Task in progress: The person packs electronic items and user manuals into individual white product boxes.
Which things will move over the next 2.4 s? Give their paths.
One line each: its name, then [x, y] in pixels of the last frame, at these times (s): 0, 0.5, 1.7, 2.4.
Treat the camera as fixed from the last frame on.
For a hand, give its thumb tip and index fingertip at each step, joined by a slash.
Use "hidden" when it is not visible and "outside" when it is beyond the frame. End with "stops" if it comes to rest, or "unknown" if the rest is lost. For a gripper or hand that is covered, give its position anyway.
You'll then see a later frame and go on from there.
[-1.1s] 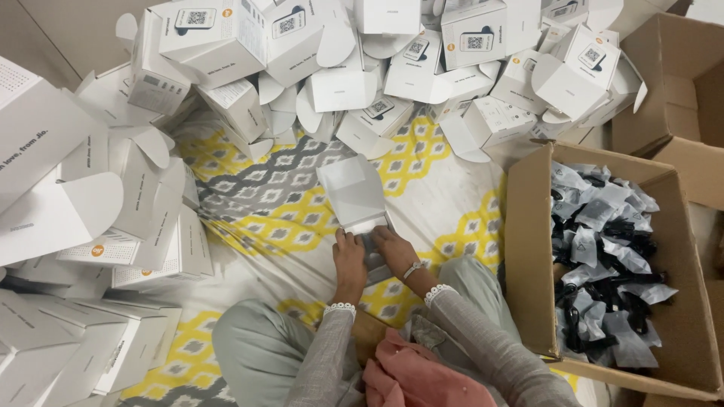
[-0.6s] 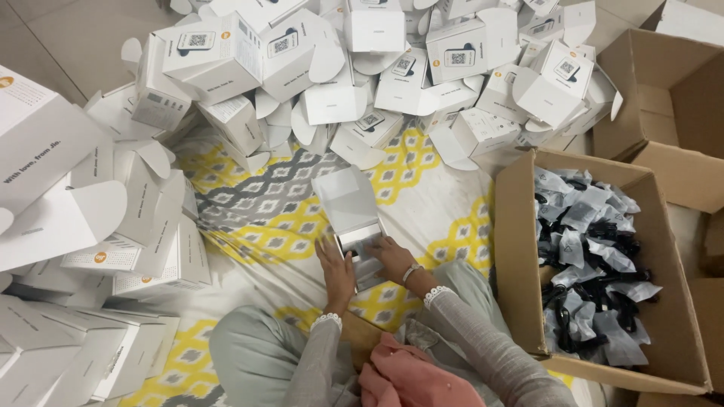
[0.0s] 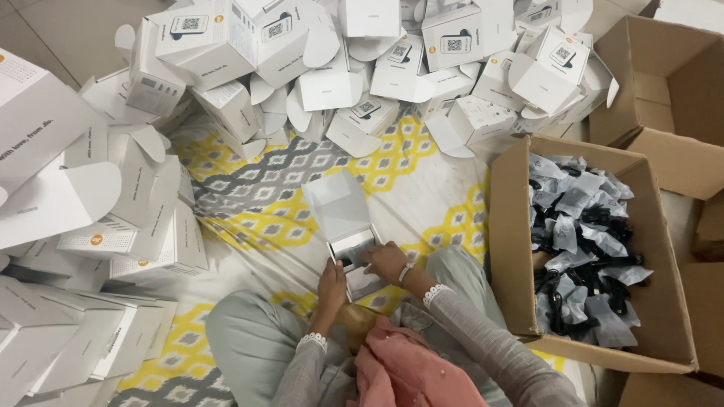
left hand: [338, 262]/[335, 259] [344, 270]/[335, 264] [297, 206]/[325, 199] [309, 228]/[329, 220]
right hand: [368, 274]/[359, 254] [358, 263]/[362, 226] [366, 259]/[359, 239] [390, 261]/[381, 259]

